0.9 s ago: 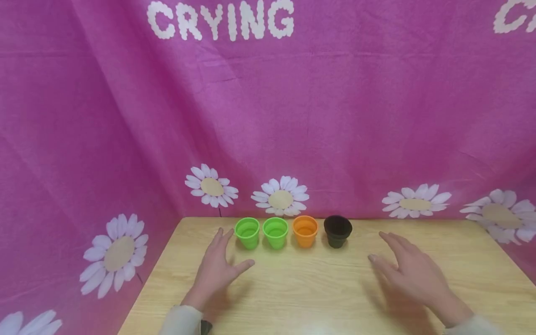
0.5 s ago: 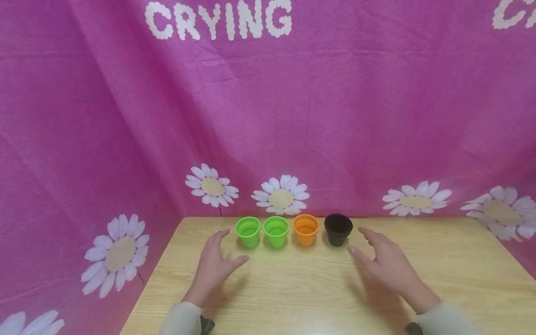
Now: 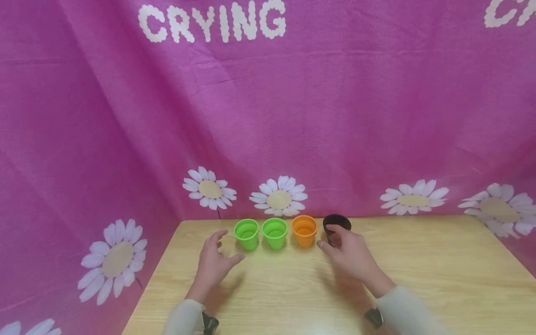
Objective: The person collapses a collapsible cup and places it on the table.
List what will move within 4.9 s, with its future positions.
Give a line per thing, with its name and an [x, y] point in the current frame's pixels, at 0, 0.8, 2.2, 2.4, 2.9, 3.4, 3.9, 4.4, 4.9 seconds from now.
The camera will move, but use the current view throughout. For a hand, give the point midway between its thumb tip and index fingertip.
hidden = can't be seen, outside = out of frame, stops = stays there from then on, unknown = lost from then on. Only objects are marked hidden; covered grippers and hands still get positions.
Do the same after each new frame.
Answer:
green collapsible cup: [247, 234] [247, 234] [246, 232] [246, 231] [241, 232] [243, 234] [263, 234] [281, 238] [291, 242]
left hand: [240, 238] [241, 234] [243, 230] [245, 230] [243, 230] [243, 229] [263, 230] [280, 234] [289, 235]
right hand: [324, 231] [282, 232] [255, 236] [255, 235] [251, 231] [254, 228] [274, 229] [292, 236] [301, 241]

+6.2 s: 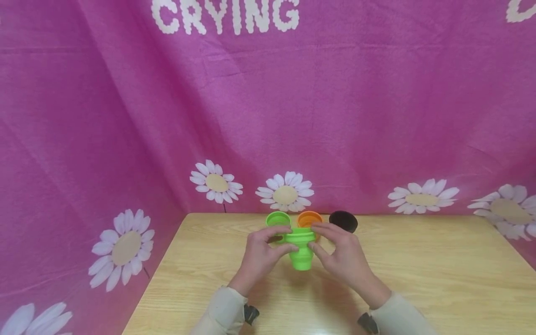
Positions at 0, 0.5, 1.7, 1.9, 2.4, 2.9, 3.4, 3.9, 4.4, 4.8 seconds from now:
green collapsible cup: [301, 248] [301, 251] [306, 243] [306, 243] [305, 241] [301, 236] [298, 230] [298, 229] [303, 227] [303, 227]
left hand: [298, 235] [299, 237] [296, 245] [297, 246] [300, 243] [294, 233] [292, 228] [293, 230] [300, 234] [303, 237]

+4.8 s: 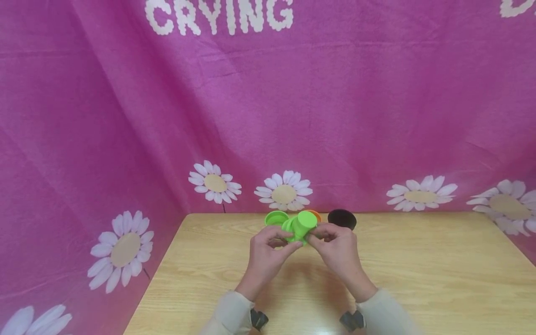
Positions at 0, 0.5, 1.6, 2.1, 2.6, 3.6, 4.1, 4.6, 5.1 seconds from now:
left hand: [301, 236] [297, 233] [295, 232] [297, 233] [294, 230] [293, 224] [293, 223] [294, 226] [292, 229]
right hand: [309, 231] [308, 233] [314, 223] [318, 224] [315, 226] [310, 224] [308, 226] stops

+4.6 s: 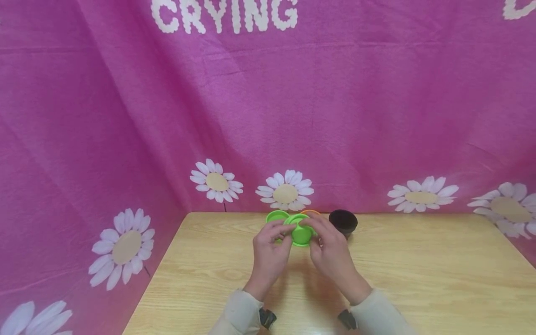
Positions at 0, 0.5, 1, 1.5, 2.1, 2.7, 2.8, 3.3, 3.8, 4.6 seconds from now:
left hand: [296, 225] [294, 228] [293, 223] [296, 220] [293, 224] [290, 222] stops

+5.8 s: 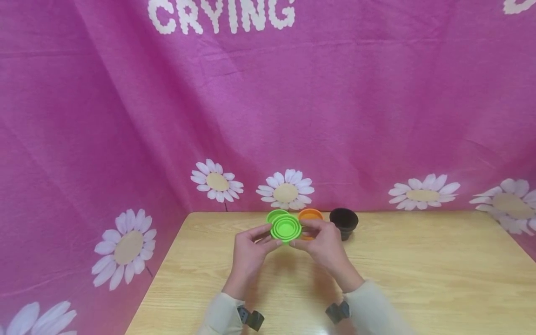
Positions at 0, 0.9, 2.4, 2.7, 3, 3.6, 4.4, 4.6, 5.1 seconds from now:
green collapsible cup: [286, 228] [255, 232] [248, 228] stops
left hand: [281, 229] [256, 231] [248, 234] [250, 234] [248, 234] [253, 224] [274, 220] stops
right hand: [295, 229] [270, 232] [258, 239] [260, 240] [259, 240] [266, 236] [288, 222] [287, 223] [283, 221]

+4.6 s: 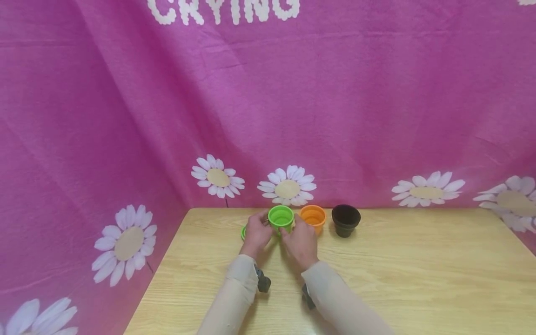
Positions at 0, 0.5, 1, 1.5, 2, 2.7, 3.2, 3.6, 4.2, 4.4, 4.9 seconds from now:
green collapsible cup: [281, 220] [279, 218] [278, 218] [285, 221] [299, 229] [309, 234] [313, 244] [313, 248] [314, 245] [315, 241] [318, 235]
left hand: [277, 218] [276, 216] [275, 216] [282, 219] [294, 228] [304, 233] [308, 235] [308, 232] [309, 227] [308, 228] [307, 234]
right hand: [288, 220] [285, 219] [283, 216] [292, 219] [308, 227] [319, 229] [318, 231] [319, 231] [320, 230] [325, 230] [328, 226]

